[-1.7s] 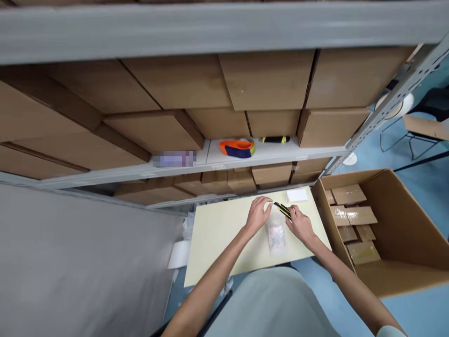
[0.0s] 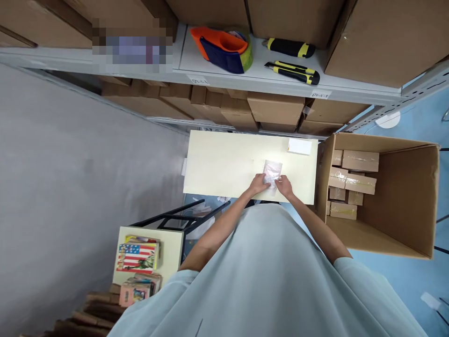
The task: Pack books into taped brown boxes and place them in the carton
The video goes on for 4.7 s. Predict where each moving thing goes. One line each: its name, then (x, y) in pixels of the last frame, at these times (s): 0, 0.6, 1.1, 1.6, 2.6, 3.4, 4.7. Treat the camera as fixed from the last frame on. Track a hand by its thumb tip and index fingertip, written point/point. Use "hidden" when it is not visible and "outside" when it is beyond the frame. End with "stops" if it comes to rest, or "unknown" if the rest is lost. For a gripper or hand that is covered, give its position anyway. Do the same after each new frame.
book wrapped in white foam: (272, 177) (254, 175) (209, 176) (194, 178) (210, 166) (210, 161) (201, 148)
left hand: (269, 184)/(267, 176) (246, 170)/(246, 168) (197, 177)/(199, 176) (180, 181)/(185, 181) (190, 172)/(197, 167) (192, 166)/(196, 162) (187, 154)/(187, 150)
right hand: (276, 180)/(277, 177) (252, 177)/(255, 177) (203, 181)/(213, 178) (185, 183)/(194, 178) (203, 176)/(212, 174) (202, 165)/(214, 161) (199, 153)/(203, 149)

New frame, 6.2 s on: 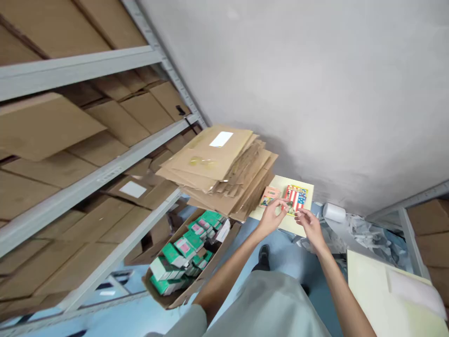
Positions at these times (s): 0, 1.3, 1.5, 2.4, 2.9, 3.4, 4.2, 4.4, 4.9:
small brown box with white label: (210, 153) (182, 149) (198, 146) outside outside outside outside outside outside
left hand: (289, 208)/(287, 210) (190, 168)/(195, 169) (201, 168)/(206, 166) (420, 295)/(411, 276) outside outside outside outside outside
right hand: (298, 213)/(297, 211) (198, 176)/(213, 185) (219, 178)/(230, 190) outside outside outside outside outside outside

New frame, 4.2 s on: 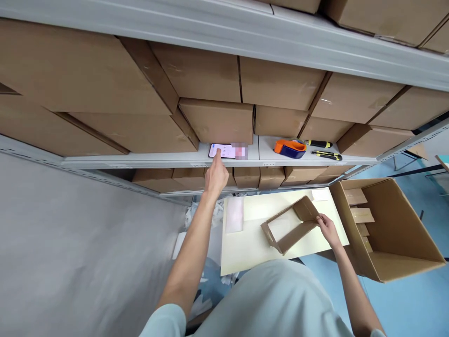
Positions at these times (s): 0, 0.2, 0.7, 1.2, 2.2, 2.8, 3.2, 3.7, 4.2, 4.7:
small brown box with white label: (290, 225) (291, 224) (293, 217) (307, 217) (306, 220) (305, 216) (299, 216) (296, 220) stops
left hand: (224, 166)/(220, 149) (226, 162)/(220, 146) (277, 235)/(264, 233) (285, 222)/(282, 217) (286, 223)/(280, 205) (288, 215)/(285, 213) (282, 217)/(278, 216) (279, 220)/(277, 219) (283, 224)/(280, 222) (283, 223)/(281, 220)
right hand: (316, 215)/(314, 217) (316, 215)/(314, 215) (314, 208)/(314, 209) (329, 222)/(329, 221) (326, 221)/(326, 212) (322, 215)/(319, 212) (316, 213)/(312, 211) (314, 217)/(310, 214) stops

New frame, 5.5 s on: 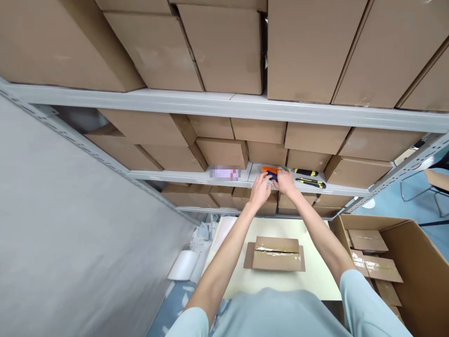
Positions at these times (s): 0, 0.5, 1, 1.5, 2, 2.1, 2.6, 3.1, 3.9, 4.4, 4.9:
orange and blue tape dispenser: (273, 174) (274, 174) (283, 228) (277, 248) (277, 257) (277, 258) (274, 265) (284, 255) (276, 245) (278, 247) (281, 249)
left hand: (271, 182)/(273, 176) (270, 192)/(271, 188) (277, 243)/(279, 241) (265, 239)/(266, 234) (265, 244)/(267, 245) (266, 246)/(267, 245) (263, 251)/(263, 257) (251, 251)/(251, 254) (254, 247)/(254, 251) (256, 250)/(256, 247) (279, 274)/(268, 236)
right hand: (273, 180)/(276, 173) (276, 183)/(277, 178) (279, 232)/(277, 234) (276, 259)/(278, 255) (279, 272)/(285, 270) (280, 274)/(287, 272) (274, 276)/(283, 276) (283, 261)/(294, 264) (272, 250)/(284, 251) (273, 253)/(286, 253) (277, 255)/(288, 255)

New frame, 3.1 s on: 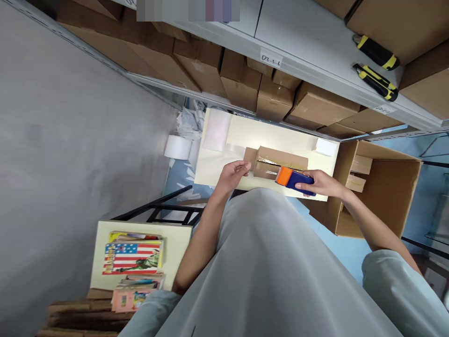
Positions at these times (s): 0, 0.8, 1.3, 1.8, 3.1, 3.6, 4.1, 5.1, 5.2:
small brown box with white label: (279, 163) (279, 163) (279, 163) (276, 166) (270, 167) (269, 167) (280, 169) (276, 167) (276, 167)
orange and blue tape dispenser: (295, 180) (285, 166) (286, 168) (287, 169) (336, 177) (317, 175) (325, 173) (319, 33) (319, 32)
left hand: (252, 165)/(250, 166) (252, 157)/(250, 160) (254, 160)/(252, 155) (275, 185)/(270, 149) (277, 182)/(264, 148) (274, 182)/(263, 149) (286, 184)/(279, 151) (304, 100)/(316, 64) (304, 104)/(315, 69)
right hand: (294, 188)/(302, 189) (280, 171)/(291, 172) (280, 173)/(291, 173) (282, 175)/(292, 175) (338, 182)/(339, 182) (316, 179)/(319, 180) (322, 177)/(327, 175) (323, 60)/(320, 46) (323, 60)/(321, 46)

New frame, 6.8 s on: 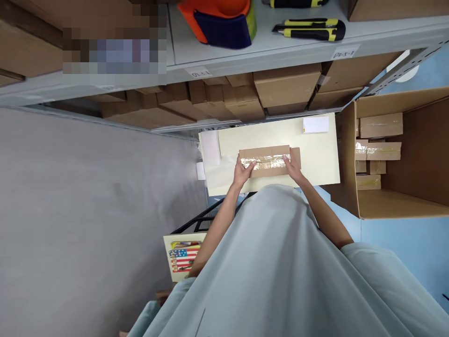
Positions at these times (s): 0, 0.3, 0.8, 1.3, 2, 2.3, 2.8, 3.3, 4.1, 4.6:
left hand: (257, 160)/(247, 153) (256, 162)/(248, 153) (258, 163)/(249, 157) (253, 162)/(250, 159) (243, 167)/(245, 162) (243, 162)/(244, 159) (224, 150)/(233, 150) (226, 163)/(222, 158) (233, 165)/(237, 165) (249, 178)/(238, 160)
right hand: (284, 155)/(289, 147) (282, 157)/(291, 148) (271, 162)/(291, 147) (278, 159)/(283, 152) (286, 165)/(291, 157) (288, 160)/(293, 153) (291, 149)/(292, 147) (302, 158)/(307, 152) (286, 153)/(291, 144) (284, 131)/(285, 129)

